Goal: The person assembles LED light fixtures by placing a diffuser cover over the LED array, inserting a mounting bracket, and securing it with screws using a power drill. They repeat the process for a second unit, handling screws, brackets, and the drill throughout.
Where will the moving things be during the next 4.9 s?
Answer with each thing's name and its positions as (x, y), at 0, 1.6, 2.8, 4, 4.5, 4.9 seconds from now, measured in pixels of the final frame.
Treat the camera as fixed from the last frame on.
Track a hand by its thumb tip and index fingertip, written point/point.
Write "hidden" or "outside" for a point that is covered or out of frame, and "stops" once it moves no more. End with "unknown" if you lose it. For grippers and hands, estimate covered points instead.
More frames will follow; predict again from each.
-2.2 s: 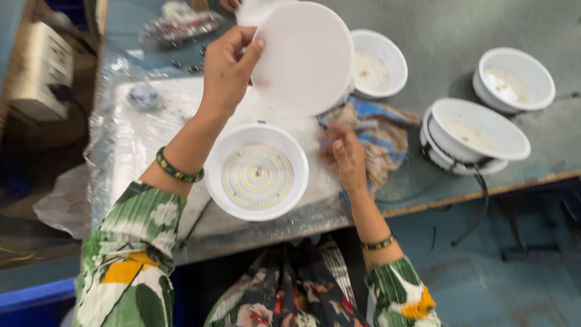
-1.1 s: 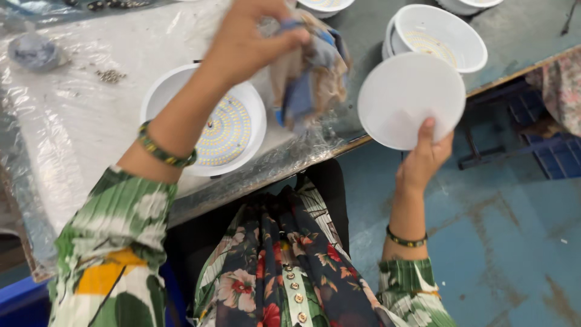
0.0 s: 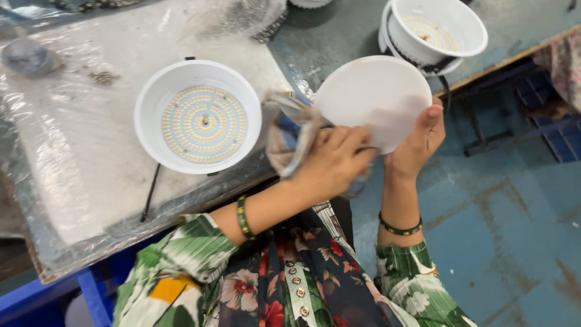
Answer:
white round diffuser disc: (373, 103) (374, 101) (227, 77) (222, 101) (228, 110) (227, 109)
blue and tan striped cloth: (298, 136) (330, 40) stops
left hand: (359, 163)/(370, 148) (296, 44)/(285, 19) (178, 92)/(182, 65) (189, 143)/(169, 80) (211, 164)/(185, 108) (205, 158)/(181, 106)
right hand: (436, 112)/(413, 95) (396, 110)/(394, 110) (293, 86)/(284, 30) (274, 121)/(262, 63) (283, 136)/(258, 87) (280, 131)/(261, 84)

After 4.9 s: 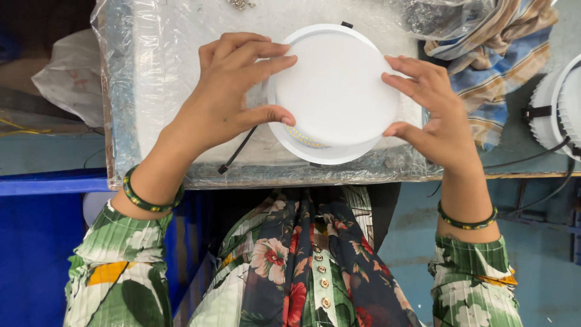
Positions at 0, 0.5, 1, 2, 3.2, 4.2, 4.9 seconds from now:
white round diffuser disc: (337, 89) (338, 87) (333, 90) (331, 108) (328, 97) (328, 106) hidden
white LED light housing with black clips and cable: (327, 100) (327, 100) (327, 100) (327, 100) (327, 94) (335, 95) (369, 150)
left hand: (292, 130)/(293, 65) (293, 114)/(297, 63) (276, 122)/(302, 74) (285, 140)/(310, 86) (288, 124)/(323, 74) (288, 103)/(282, 55) (338, 161)/(376, 93)
right hand: (376, 137)/(383, 79) (377, 132)/(385, 77) (360, 150)/(377, 101) (353, 156)/(354, 99) (345, 138)/(343, 86) (412, 126)/(397, 60) (338, 183)/(374, 123)

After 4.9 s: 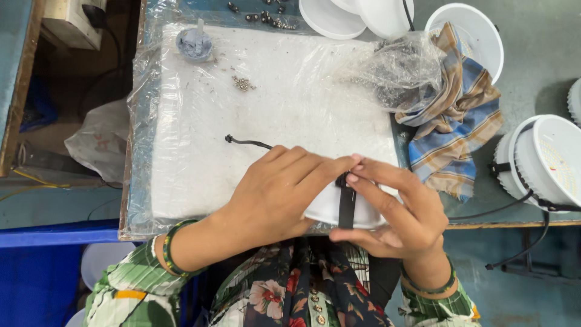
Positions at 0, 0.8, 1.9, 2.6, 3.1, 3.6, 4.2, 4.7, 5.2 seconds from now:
white LED light housing with black clips and cable: (343, 202) (325, 205) (324, 221) (303, 218) (307, 220) (313, 219) (315, 218) (324, 221) (322, 223)
left hand: (326, 211)/(353, 154) (318, 200)/(331, 155) (327, 219)/(333, 184) (310, 202)/(313, 175) (316, 201)/(315, 172) (313, 200)/(321, 171) (310, 198)/(325, 169) (321, 200)/(337, 179) (327, 201)/(335, 179)
right hand: (325, 231)/(353, 178) (344, 182)/(336, 175) (352, 218)/(346, 190) (316, 200)/(326, 178) (322, 203)/(331, 180) (335, 202)/(338, 176) (337, 205)/(342, 176) (364, 218)/(360, 178) (359, 220)/(357, 180)

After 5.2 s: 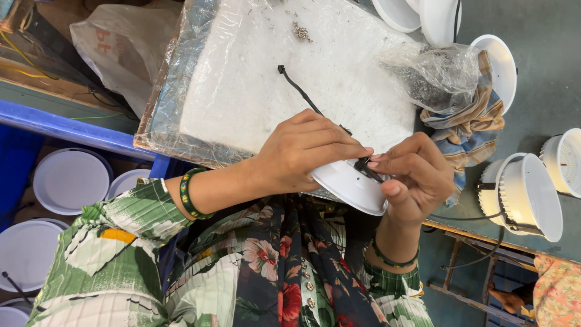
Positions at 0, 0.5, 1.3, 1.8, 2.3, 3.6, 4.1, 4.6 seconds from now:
white round diffuser disc: hidden hidden hidden (362, 136) (348, 111) (345, 128) hidden hidden
white LED light housing with black clips and cable: (351, 183) (353, 183) (354, 182) (366, 120) (349, 104) (350, 118) (368, 146) (351, 170)
left hand: (348, 170)/(369, 150) (328, 166)/(370, 149) (331, 161)/(371, 146) (355, 115)/(387, 55) (351, 88)/(362, 37) (317, 134)/(324, 78) (352, 155)/(388, 113) (334, 164)/(363, 132)
right hand: (386, 189)/(379, 159) (388, 192)/(382, 159) (390, 191)/(384, 158) (368, 184)/(422, 107) (337, 131)/(396, 112) (352, 143)/(385, 109) (377, 163)/(395, 140) (374, 146)/(374, 151)

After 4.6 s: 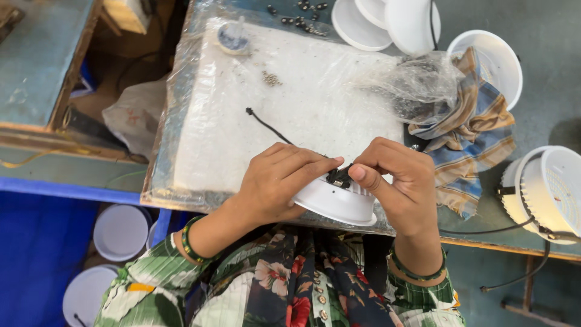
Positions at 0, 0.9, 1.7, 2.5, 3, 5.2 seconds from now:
white LED light housing with black clips and cable: (334, 196) (319, 202) (330, 202) (328, 198) (333, 196) (351, 179)
small silver screw: hidden hidden hidden (375, 115) (378, 126) (354, 177)
left hand: (321, 191)/(338, 158) (295, 208)/(337, 171) (317, 235)/(364, 168) (313, 236)/(363, 162) (328, 218)/(372, 156) (335, 192)/(369, 121)
right hand: (350, 170)/(356, 174) (341, 189)/(357, 177) (385, 98)/(382, 78) (377, 121)/(378, 110) (380, 129)/(382, 125) unknown

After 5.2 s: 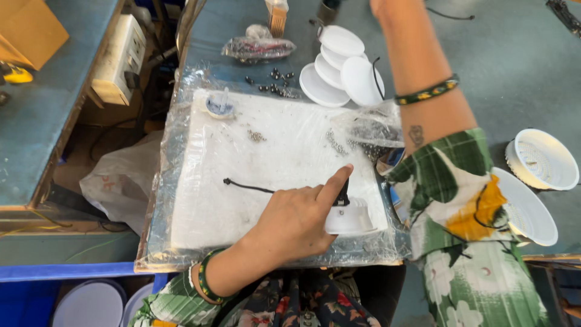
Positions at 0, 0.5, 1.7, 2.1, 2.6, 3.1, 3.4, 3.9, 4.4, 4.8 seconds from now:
white round diffuser disc: hidden hidden hidden hidden hidden hidden hidden (293, 201) (306, 182) (307, 204)
white LED light housing with black clips and cable: (340, 215) (339, 209) (345, 208) (345, 208) (345, 211) (346, 213) (337, 207) (291, 193) (311, 174) (311, 190)
green electric screwdriver: hidden (474, 172) (469, 186) (467, 182) (466, 183) (468, 161) (417, 123) hidden hidden hidden
left hand: (326, 229)/(347, 163) (328, 229)/(348, 159) (333, 223)/(347, 154) (336, 221)/(349, 153) (330, 211)/(352, 156) (326, 204)/(350, 157) (315, 208)/(341, 156) (263, 195)/(256, 159) (250, 190)/(237, 145) (290, 195)/(312, 158)

